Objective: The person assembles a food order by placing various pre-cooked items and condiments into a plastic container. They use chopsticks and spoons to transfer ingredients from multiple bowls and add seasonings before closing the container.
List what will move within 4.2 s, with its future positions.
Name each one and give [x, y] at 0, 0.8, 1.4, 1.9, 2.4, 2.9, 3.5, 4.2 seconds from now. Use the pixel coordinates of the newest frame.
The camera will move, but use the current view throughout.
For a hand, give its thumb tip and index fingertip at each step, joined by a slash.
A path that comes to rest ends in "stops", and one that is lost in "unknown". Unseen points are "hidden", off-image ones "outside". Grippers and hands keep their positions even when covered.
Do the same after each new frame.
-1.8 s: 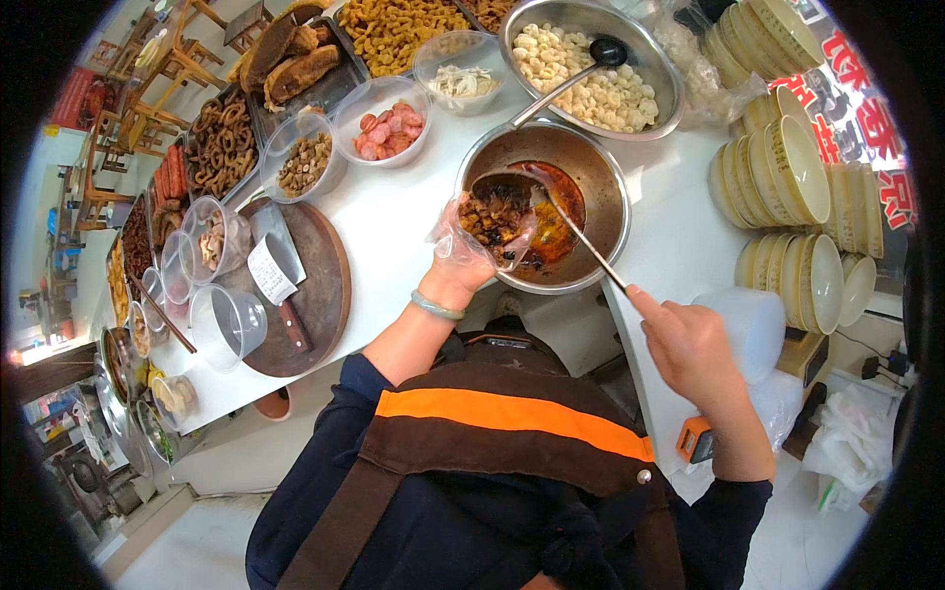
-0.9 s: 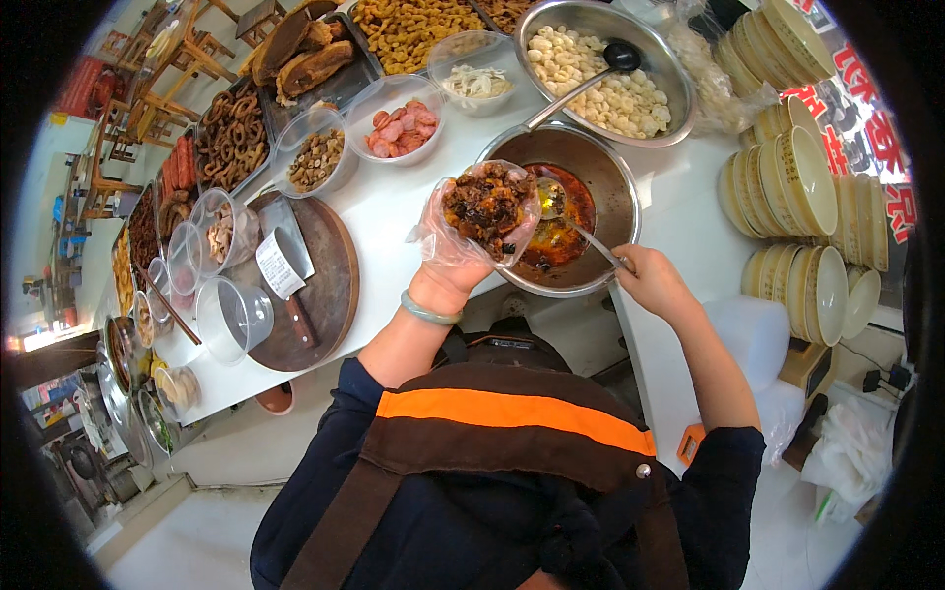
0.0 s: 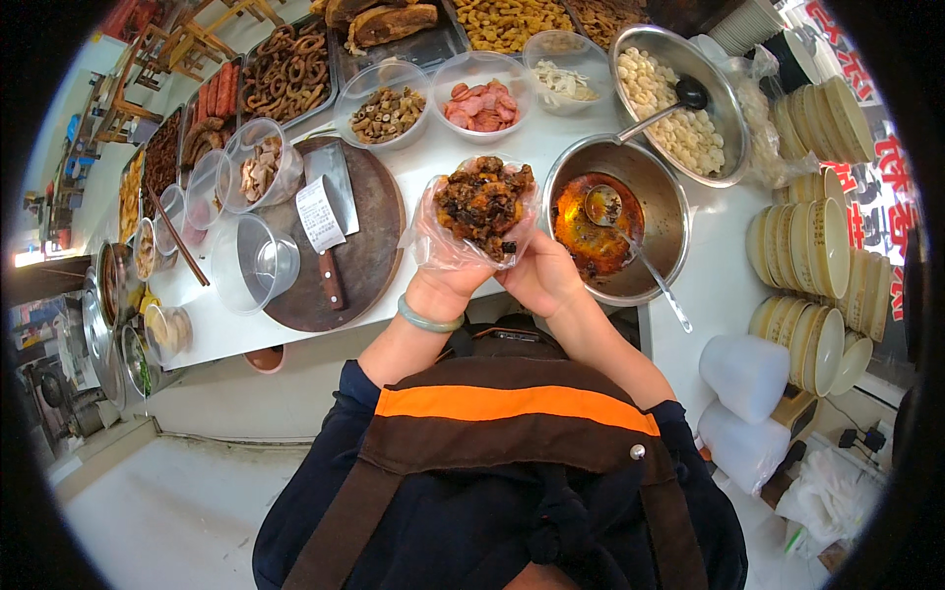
small clear plastic bag of chili paste: [480, 208] [452, 228] [455, 231] [450, 230] [456, 230] [461, 230] [450, 222] [442, 228]
left hand: [445, 182]/[482, 162] [419, 209]/[447, 206] [415, 229]/[423, 217] [417, 231]/[408, 211] [452, 209]/[449, 173] [456, 222]/[462, 214] [424, 204]/[435, 193] [440, 204]/[449, 203]
right hand: [519, 214]/[500, 214] [500, 212]/[500, 211] [492, 220]/[492, 213] [485, 216]/[489, 198] [444, 222]/[447, 215] [443, 200]/[446, 202] [455, 194]/[457, 196] [457, 224]/[441, 221]

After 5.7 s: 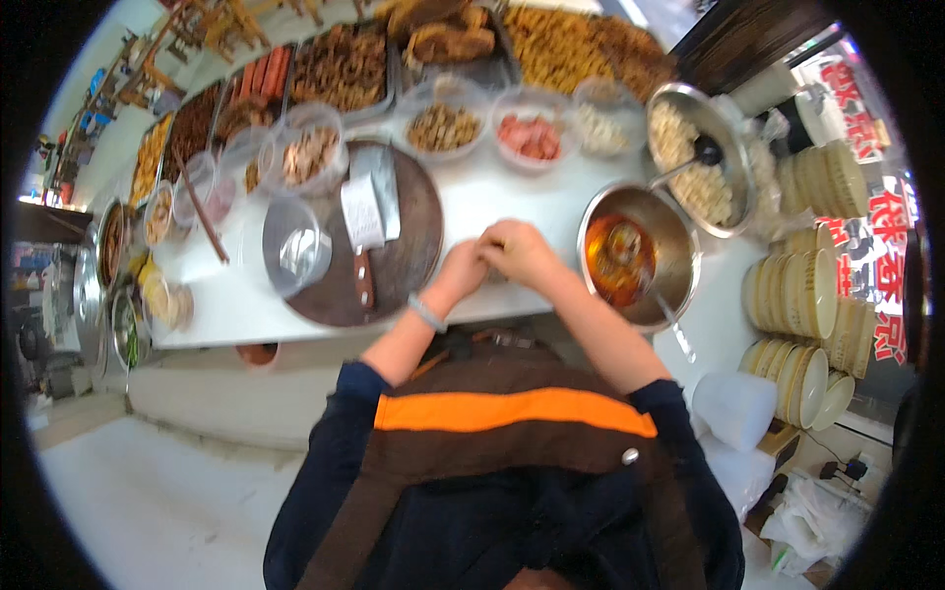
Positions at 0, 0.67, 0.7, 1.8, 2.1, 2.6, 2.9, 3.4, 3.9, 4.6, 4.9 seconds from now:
small clear plastic bag of chili paste: hidden [496, 267] [496, 268] [489, 262] [481, 258] [477, 259] [476, 259] [474, 271] [471, 214] [494, 188] [480, 227]
left hand: [489, 256]/[495, 250] [488, 249]/[493, 255] [488, 249]/[493, 254] [474, 239]/[481, 235] [452, 241]/[451, 240] [444, 236]/[451, 241] [437, 231]/[440, 243] [433, 242]/[437, 253] [471, 146]/[455, 147] [480, 153]/[494, 144] [469, 201]/[480, 192]
right hand: [485, 253]/[484, 250] [495, 253]/[496, 244] [497, 252]/[496, 243] [495, 245]/[482, 240] [510, 252]/[511, 248] [503, 237]/[499, 242] [504, 222]/[505, 231] [498, 236]/[501, 245] [475, 162]/[470, 157] [495, 100]/[482, 105] [471, 162]/[461, 127]

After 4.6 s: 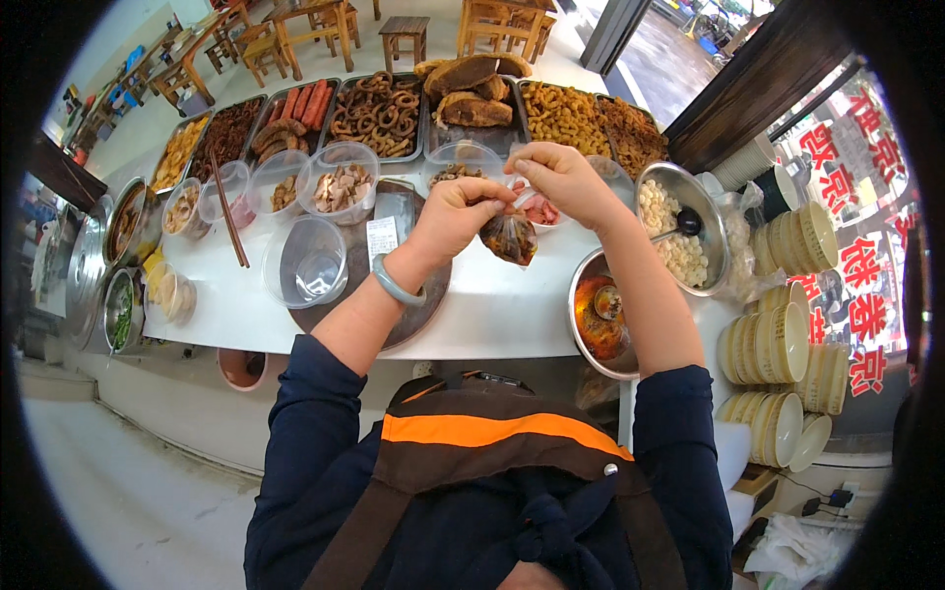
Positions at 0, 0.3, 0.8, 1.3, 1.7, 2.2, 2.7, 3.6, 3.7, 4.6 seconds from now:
small clear plastic bag of chili paste: [509, 235] [490, 270] [448, 276] [459, 286] [485, 309] [492, 310] [485, 314] [486, 312] [486, 310] [478, 301]
left hand: [502, 205]/[513, 199] [483, 248]/[492, 242] [439, 266]/[439, 261] [457, 280]/[457, 275] [487, 298]/[482, 298] [484, 306]/[484, 305] [482, 301]/[487, 297] [483, 295]/[483, 292] [480, 296]/[481, 294] [468, 311]/[460, 302]
right hand: [520, 165]/[508, 167] [491, 214]/[485, 185] [426, 233]/[418, 220] [467, 284]/[451, 275] [494, 302]/[495, 302] [493, 314]/[495, 312] [490, 298]/[486, 294] [489, 300]/[487, 298] [494, 300]/[493, 298] [495, 308]/[492, 296]

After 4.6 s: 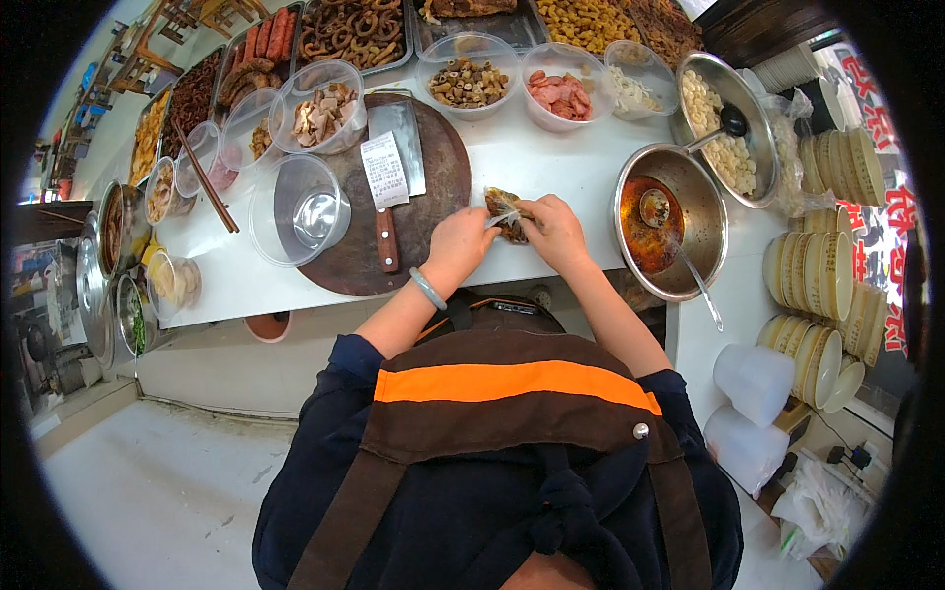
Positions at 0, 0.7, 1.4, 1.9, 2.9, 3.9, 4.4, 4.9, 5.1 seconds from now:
small clear plastic bag of chili paste: [506, 215] [512, 215] [250, 306] [222, 303] [216, 265] stops
white paper order receipt: [384, 171] [384, 171] [384, 171] [384, 171] [390, 171] [262, 253] [274, 269] stops
left hand: [496, 228]/[485, 218] [519, 214]/[513, 226] [191, 355]/[203, 362] [189, 309]/[200, 304] [249, 267]/[253, 270] [249, 250]/[269, 219] [264, 259]/[295, 246] stops
right hand: [527, 221]/[522, 207] [523, 223]/[522, 217] [545, 235]/[534, 228] [486, 223]/[483, 215] [389, 169]/[402, 163] [290, 203]/[293, 204] [267, 204]/[271, 212] [268, 253]/[268, 242] [267, 250]/[267, 242]

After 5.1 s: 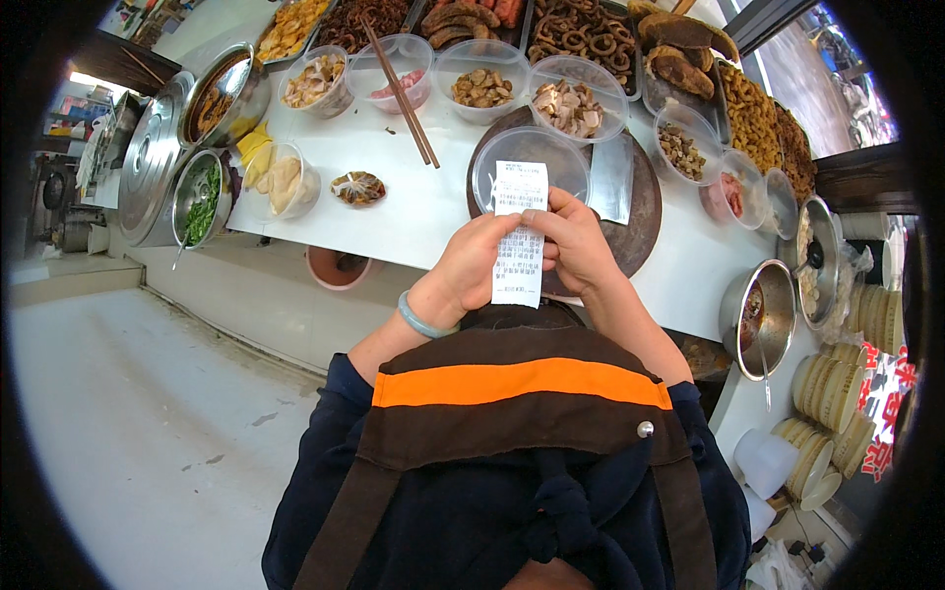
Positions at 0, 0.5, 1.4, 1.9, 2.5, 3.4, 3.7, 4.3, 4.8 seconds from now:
white paper order receipt: [520, 235] [519, 233] [517, 236] [521, 236] [517, 235] [456, 210] [464, 228] [476, 235] [482, 242]
left hand: [511, 214]/[541, 217] [510, 211]/[540, 214] [507, 215]/[539, 217] [508, 217]/[539, 218] [503, 215]/[534, 218] [446, 195]/[459, 179] [454, 212]/[462, 194] [469, 216]/[471, 202] [473, 225]/[477, 208]
right hand: [527, 212]/[518, 202] [529, 209]/[520, 201] [528, 211]/[519, 201] [528, 213]/[519, 204] [530, 209]/[519, 205] [767, 164]/[782, 159] [756, 149]/[781, 139] [756, 151]/[765, 133] [763, 144]/[763, 137]

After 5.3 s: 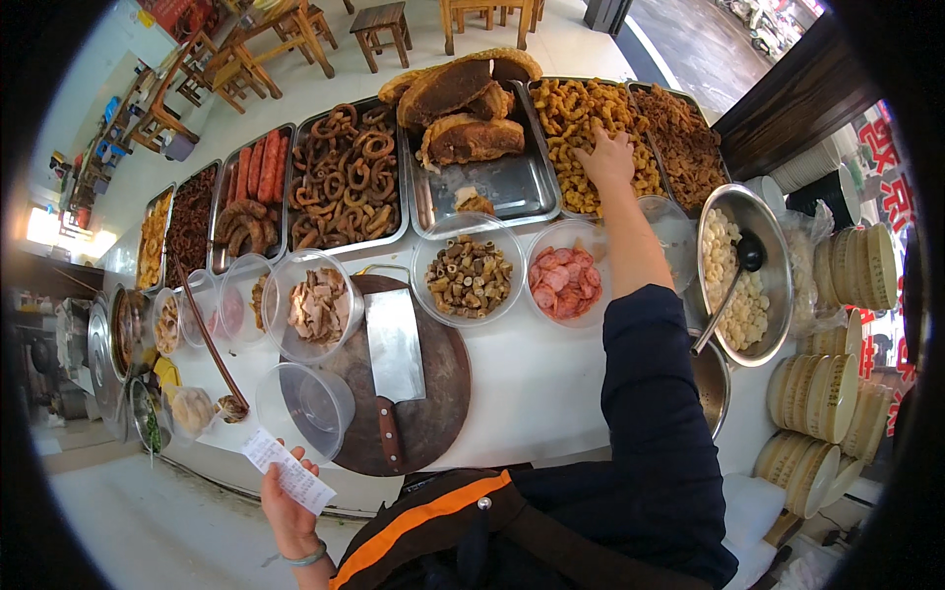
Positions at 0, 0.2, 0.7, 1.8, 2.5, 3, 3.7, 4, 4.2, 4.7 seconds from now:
white paper order receipt: [288, 471] [291, 469] [292, 462] [272, 468] [276, 465] [275, 475] [263, 461] stops
handful of golden fried pieces: hidden [588, 142] [617, 119] hidden [321, 399] [305, 414] stops
left hand: [271, 464]/[279, 442] [273, 464]/[281, 441] [275, 457]/[285, 434] [255, 456]/[273, 437] [255, 455]/[268, 433] [258, 469]/[268, 444] [248, 455]/[260, 433] stops
right hand: [585, 150]/[600, 134] [585, 152]/[597, 136] [602, 128]/[621, 112] [343, 358]/[343, 327] [299, 412]/[292, 390] [274, 403]/[265, 387] [277, 402]/[271, 383] [268, 399]/[267, 386] [262, 404]/[265, 390] [313, 355]/[306, 339]

